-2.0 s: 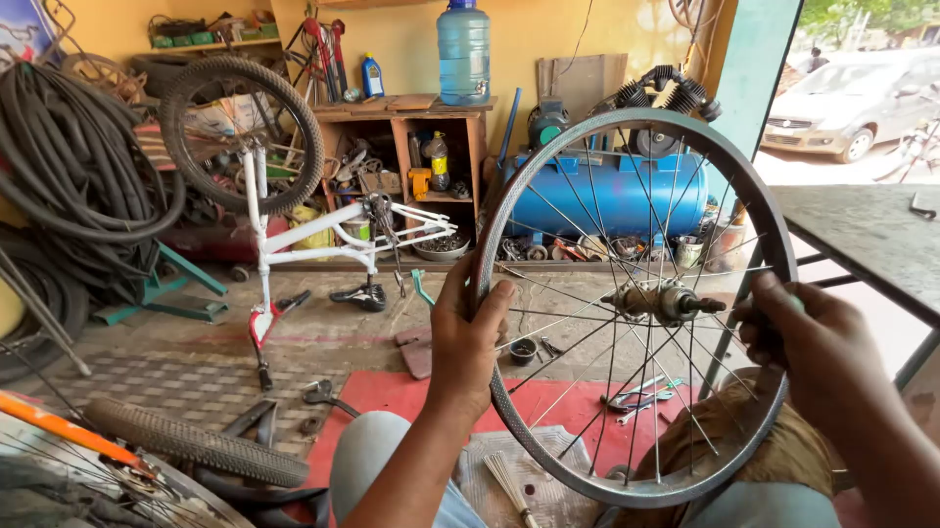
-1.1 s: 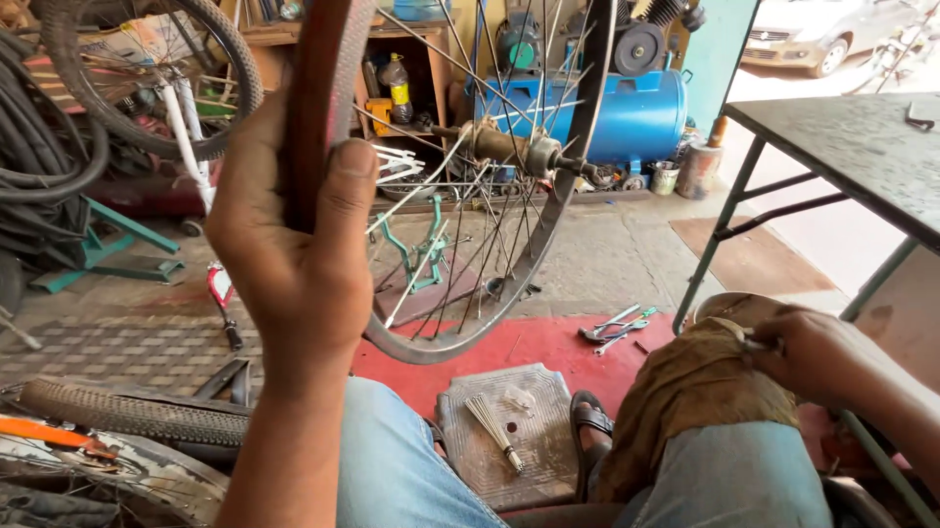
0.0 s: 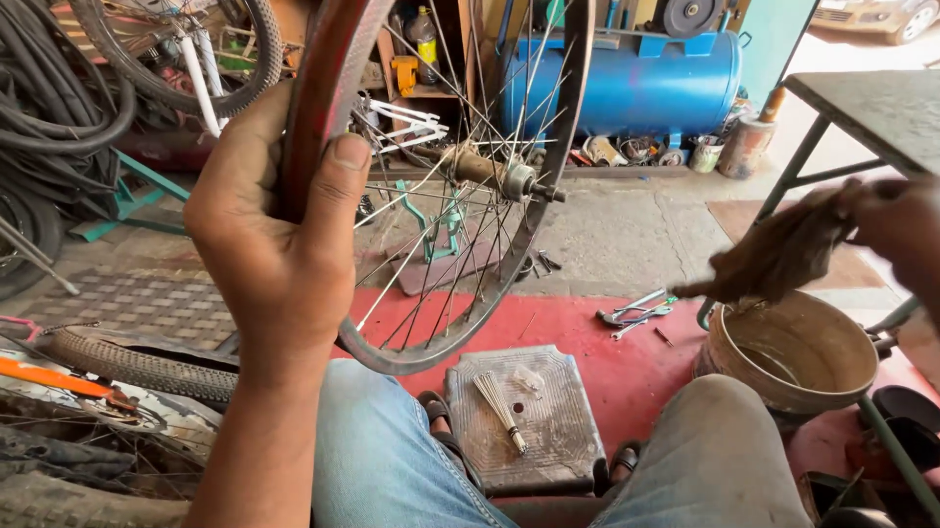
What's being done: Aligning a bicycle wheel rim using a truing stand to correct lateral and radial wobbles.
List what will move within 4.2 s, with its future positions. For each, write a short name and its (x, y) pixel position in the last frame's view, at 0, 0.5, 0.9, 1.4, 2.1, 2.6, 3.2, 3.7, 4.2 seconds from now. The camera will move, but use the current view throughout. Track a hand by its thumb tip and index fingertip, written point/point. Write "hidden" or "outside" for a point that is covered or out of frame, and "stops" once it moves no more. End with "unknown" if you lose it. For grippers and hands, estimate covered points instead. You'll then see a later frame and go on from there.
spoked bicycle wheel rim: (448, 161) (529, 136) (577, 125) (582, 193) (571, 229) (554, 231) (545, 235) (543, 233) (542, 224)
brown cloth rag: (771, 252) (630, 257) stops
small clear bag of spoke nipples: (526, 381) (526, 381) (526, 381) (526, 381) (526, 381) (541, 387) (546, 386) (547, 378) hidden
small round metal spoke wrench: hidden (737, 183) (628, 157) (613, 201) (601, 236) (589, 244) (582, 244) (580, 242) (578, 237)
left hand: (353, 136)/(320, 85) (474, 117)/(455, 94) (552, 117)/(530, 92) (488, 244)/(486, 246) (551, 384)/(547, 377) (554, 389)/(555, 394) (536, 370)/(542, 364) (551, 369)/(548, 366) (512, 377)/(494, 392)
right hand: (852, 184)/(863, 197) (734, 189)/(717, 195) (610, 159)/(602, 172) (576, 210)/(571, 211) (592, 233)/(586, 241) (582, 240)/(573, 248) (574, 240)/(563, 251) (572, 238)/(563, 247) (570, 234)/(561, 244)

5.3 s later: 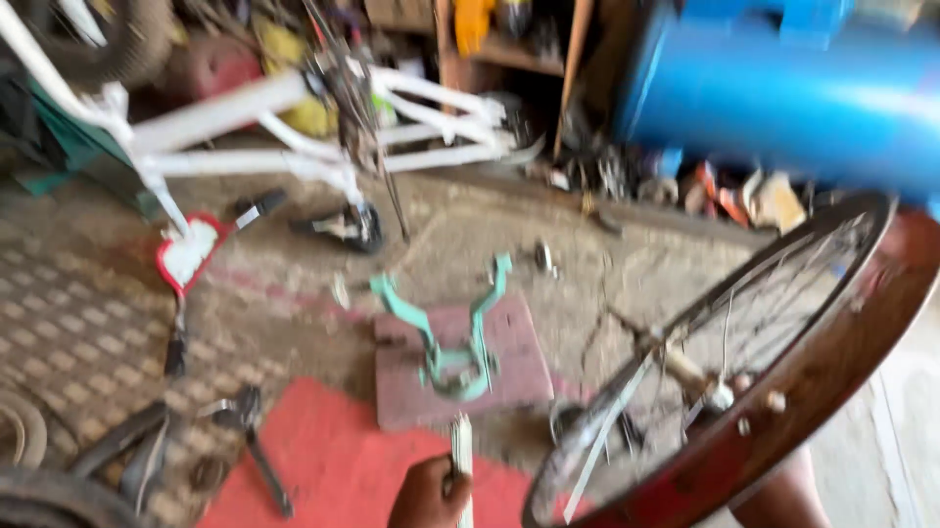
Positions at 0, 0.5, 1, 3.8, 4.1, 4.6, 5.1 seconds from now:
spoked bicycle wheel rim: hidden (721, 297) (803, 262) (596, 264) (562, 180) (451, 196) (202, 208)
bundle of silver spokes: (463, 469) (442, 321) (359, 374) (367, 402) (357, 434) stops
small round metal spoke wrench: hidden hidden (907, 364) hidden hidden hidden (546, 249)
left hand: (466, 472)/(459, 478) (451, 277)/(445, 295) (384, 294)/(385, 303) (353, 357)/(356, 369) (314, 188)/(356, 206) (280, 336)/(376, 278) (208, 195)/(197, 204)

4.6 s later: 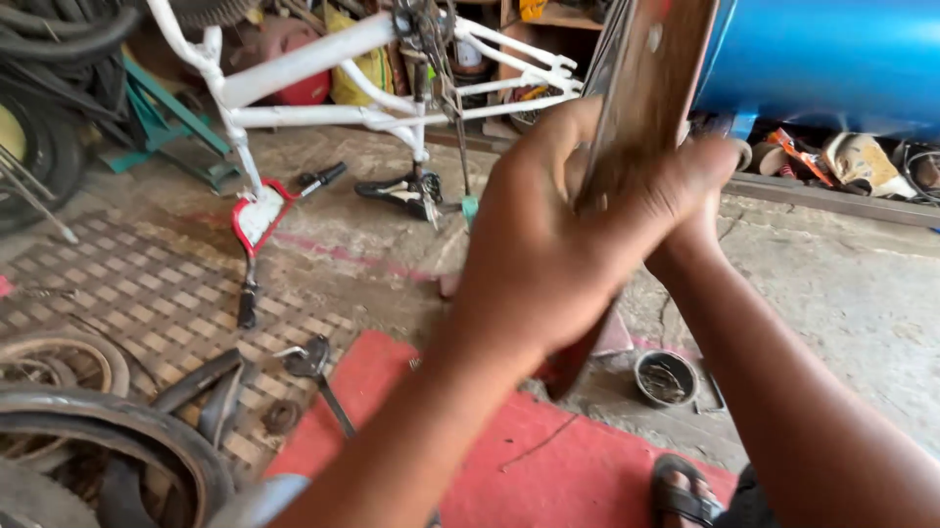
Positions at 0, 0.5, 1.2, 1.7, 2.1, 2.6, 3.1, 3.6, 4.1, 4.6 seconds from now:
spoked bicycle wheel rim: (632, 161) (477, 148) (480, 160) (479, 163) (487, 184) (477, 157) (483, 145) (500, 149) (512, 151) (545, 166)
small round metal spoke wrench: hidden (627, 245) (568, 320) (553, 323) (546, 356) (570, 327) (585, 310) (584, 348) (584, 387) (583, 426)
green truing stand on maroon base: (587, 330) (587, 330) (530, 316) (527, 319) (548, 330) (553, 321) (550, 300) (556, 283) (587, 277) (613, 287)
left hand: (691, 181)/(677, 179) (490, 136)/(470, 146) (505, 143)/(485, 151) (513, 157)/(487, 176) (521, 179)/(490, 192) (488, 197)/(454, 155) (488, 176)/(455, 149) (508, 164)/(480, 142) (510, 155)/(482, 138) (523, 152)/(497, 126)
right hand: (650, 134)/(634, 135) (606, 260)/(610, 275) (563, 336)/(555, 315) (533, 335)/(536, 327) (535, 364)/(531, 346) (655, 279)/(643, 294) (589, 311)/(583, 309) (583, 332)/(565, 324) (591, 424)/(596, 425) (574, 334)/(561, 318)

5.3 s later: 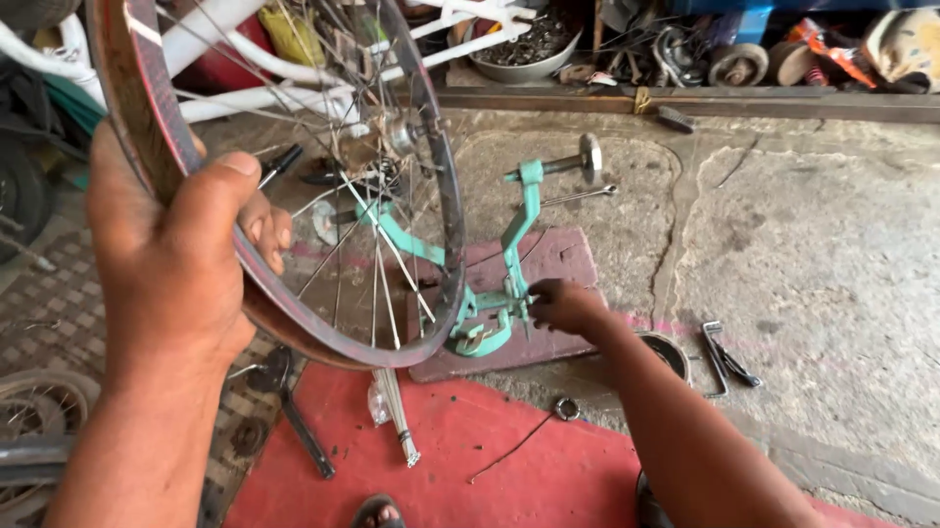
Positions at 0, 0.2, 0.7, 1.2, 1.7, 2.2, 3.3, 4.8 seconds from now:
spoked bicycle wheel rim: (301, 147) (299, 149) (299, 150) (275, 148) (171, 187) (230, 254) (409, 284) (426, 295)
green truing stand on maroon base: (496, 293) (498, 295) (495, 293) (494, 300) (468, 335) (504, 307) stops
left hand: (238, 160)/(191, 148) (235, 163)/(185, 138) (236, 157)/(190, 134) (243, 158)/(188, 119) (195, 207)/(144, 175) (247, 249)/(210, 236) (405, 270)/(391, 244) (418, 266)/(397, 236)
right hand: (531, 308)/(529, 296) (532, 301)/(535, 314) (533, 300)/(529, 295) (540, 260)/(536, 255) (474, 442)/(481, 403) (571, 385)/(568, 372) outside (661, 120)/(676, 117)

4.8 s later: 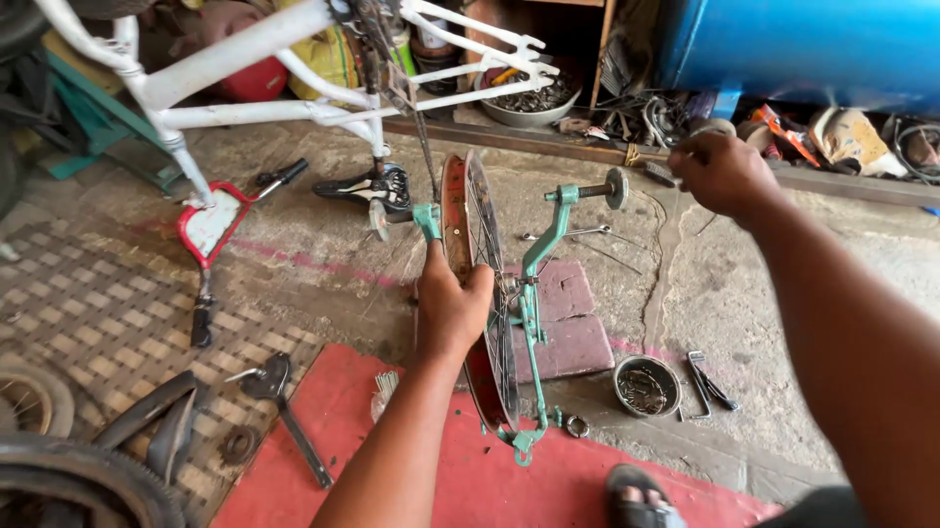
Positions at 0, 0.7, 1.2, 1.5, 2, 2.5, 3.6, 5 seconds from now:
spoked bicycle wheel rim: (479, 290) (478, 290) (479, 275) (479, 276) (487, 275) (490, 288) (530, 209) (532, 217)
small round metal spoke wrench: (577, 427) (577, 427) (577, 427) (577, 427) (618, 400) (631, 404) stops
green truing stand on maroon base: (526, 320) (526, 320) (526, 320) (526, 320) (526, 320) (526, 320) (526, 320) (503, 313)
small round tin of parts: (646, 386) (646, 386) (655, 373) (698, 369) (683, 366) stops
left hand: (477, 264)/(457, 239) (496, 259)/(450, 184) (488, 247)/(455, 185) (491, 249)/(455, 186) (498, 244)/(463, 181) (510, 231)/(469, 171) (440, 170)/(444, 177) (369, 212)/(379, 231)
right hand: (667, 169)/(676, 169) (607, 316)/(611, 293) (634, 382)/(648, 347) (636, 382)/(653, 351) (621, 418)/(615, 407) (631, 175)/(650, 169) (543, 213)/(530, 229) (525, 235)/(521, 241)

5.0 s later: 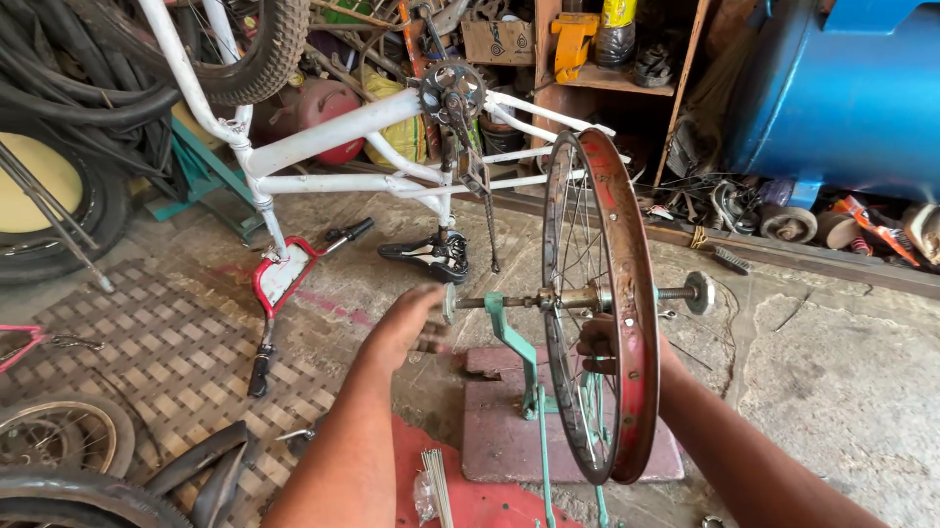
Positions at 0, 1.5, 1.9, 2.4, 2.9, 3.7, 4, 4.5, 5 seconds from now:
spoked bicycle wheel rim: (602, 304) (683, 272) stops
left hand: (435, 285)/(441, 303) (445, 285)/(446, 295) (461, 309)/(445, 267) (439, 284)/(447, 302) (448, 281)/(448, 310) (455, 305)/(445, 285) (442, 282)/(447, 303) (443, 302)/(439, 290) (449, 302)/(439, 284)
right hand: (594, 322)/(588, 328) (661, 279)/(642, 290) stops

